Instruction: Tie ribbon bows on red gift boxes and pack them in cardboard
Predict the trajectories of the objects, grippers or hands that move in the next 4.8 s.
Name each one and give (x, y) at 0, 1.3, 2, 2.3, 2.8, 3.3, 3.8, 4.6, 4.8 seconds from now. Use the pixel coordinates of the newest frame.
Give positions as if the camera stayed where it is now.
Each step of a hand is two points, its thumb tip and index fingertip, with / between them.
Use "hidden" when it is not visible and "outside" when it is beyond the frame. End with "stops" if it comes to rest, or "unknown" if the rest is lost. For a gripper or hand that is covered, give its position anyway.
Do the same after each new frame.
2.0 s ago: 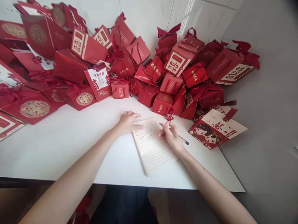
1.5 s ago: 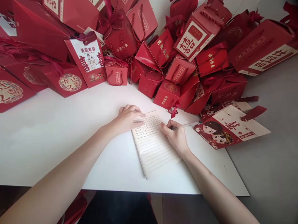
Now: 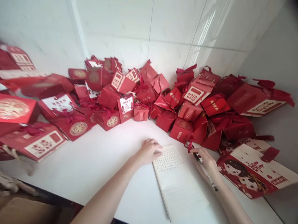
black and clear pen: (205, 171) (195, 163) (203, 172) (201, 179) (213, 214) stops
red square gift box with ribbon and white label: (122, 83) (121, 84) (153, 138) (137, 170) (136, 172) (134, 179) (135, 182) hidden hidden
left hand: (161, 153)/(163, 150) (125, 82)/(115, 70) (142, 148)/(151, 139) (98, 198)/(113, 178) (141, 169)/(127, 153) (128, 171)/(118, 178) (117, 170)/(113, 181) (68, 122)/(86, 139) (99, 104)/(133, 113)
right hand: (192, 155)/(189, 154) (185, 154)/(179, 155) (190, 155)/(185, 153) (185, 159)/(178, 161) (147, 148)/(151, 158) (149, 161)/(152, 172) (155, 163)/(161, 169) (209, 104)/(183, 123) unknown

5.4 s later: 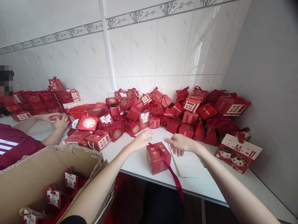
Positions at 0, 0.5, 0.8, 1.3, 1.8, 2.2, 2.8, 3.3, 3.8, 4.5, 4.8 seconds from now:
red square gift box with ribbon and white label: (158, 157) (159, 164) (158, 164) (157, 162) (156, 163) (157, 164) (157, 166) stops
left hand: (151, 137)/(154, 135) (153, 154)/(146, 160) (152, 158)/(147, 163) (150, 158)/(145, 162) (148, 158)/(139, 162) (150, 153)/(147, 156) (156, 149)/(159, 151) (155, 148)/(153, 149) (157, 155)/(158, 157) (154, 150)/(156, 159) (154, 151)/(156, 160)
right hand: (161, 140)/(174, 149) (163, 154)/(171, 160) (166, 157)/(170, 163) (168, 157)/(170, 164) (169, 158)/(173, 163) (159, 149)/(158, 152) (156, 153)/(154, 150) (156, 153)/(161, 151) (157, 151)/(159, 152) (159, 156)/(160, 158) (157, 155)/(157, 155)

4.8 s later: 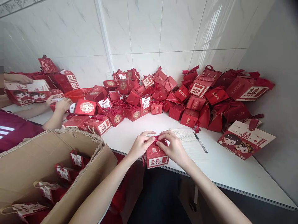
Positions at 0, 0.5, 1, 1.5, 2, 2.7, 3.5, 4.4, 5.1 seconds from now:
left hand: (155, 137)/(156, 146) (150, 134)/(151, 145) (151, 136)/(154, 143) (146, 140)/(146, 146) (151, 146)/(151, 147) (150, 147)/(150, 149) (151, 142)/(148, 148) (151, 144)/(149, 149) (150, 146)/(144, 151)
right hand: (157, 141)/(158, 141) (163, 138)/(161, 141) (161, 141)/(159, 144) (169, 140)/(167, 143) (162, 143)/(165, 145) (160, 137)/(158, 141) (160, 141)/(168, 152) (164, 139)/(164, 141) (165, 141)/(166, 139)

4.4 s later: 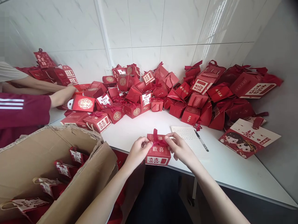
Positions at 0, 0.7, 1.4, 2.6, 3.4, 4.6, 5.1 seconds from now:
left hand: (152, 142)/(149, 147) (150, 144)/(144, 149) (154, 142)/(153, 143) (156, 144)/(156, 145) (157, 145)/(161, 141) (157, 143)/(159, 139) (156, 142)/(156, 136)
right hand: (165, 137)/(165, 140) (166, 140)/(167, 137) (154, 133)/(153, 134) (165, 132)/(169, 144) (159, 127)/(163, 129) (167, 142)/(167, 139) (163, 143)/(170, 149)

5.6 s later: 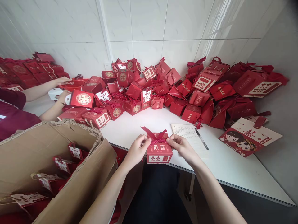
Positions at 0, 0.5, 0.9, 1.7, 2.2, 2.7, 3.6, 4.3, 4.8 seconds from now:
red square gift box with ribbon and white label: (159, 148) (158, 148) (155, 147) (151, 150) (155, 148) (156, 146) (156, 145) (155, 146) (153, 146)
left hand: (151, 138)/(146, 145) (150, 138)/(145, 144) (149, 144)/(142, 134) (147, 142)/(150, 138) (150, 141)/(153, 136) (152, 139)/(152, 139) (152, 140)/(153, 140) (152, 139)/(153, 140) (140, 129)/(138, 137)
right hand: (166, 138)/(171, 144) (170, 140)/(175, 146) (174, 140)/(168, 141) (159, 150)/(162, 165) (162, 153)/(166, 166) (163, 160)/(164, 164) (147, 160)/(149, 176) (167, 148)/(169, 157) (174, 126)/(175, 140)

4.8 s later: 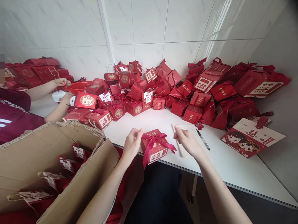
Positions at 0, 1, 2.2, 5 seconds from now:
red square gift box with ribbon and white label: (155, 147) (156, 147) (157, 148) (60, 215)
left hand: (142, 129)/(140, 137) (146, 138)/(144, 141) (149, 138)/(146, 143) outside/(43, 223)
right hand: (175, 126)/(176, 140) (166, 136)/(172, 145) (162, 159)/(166, 129) unknown

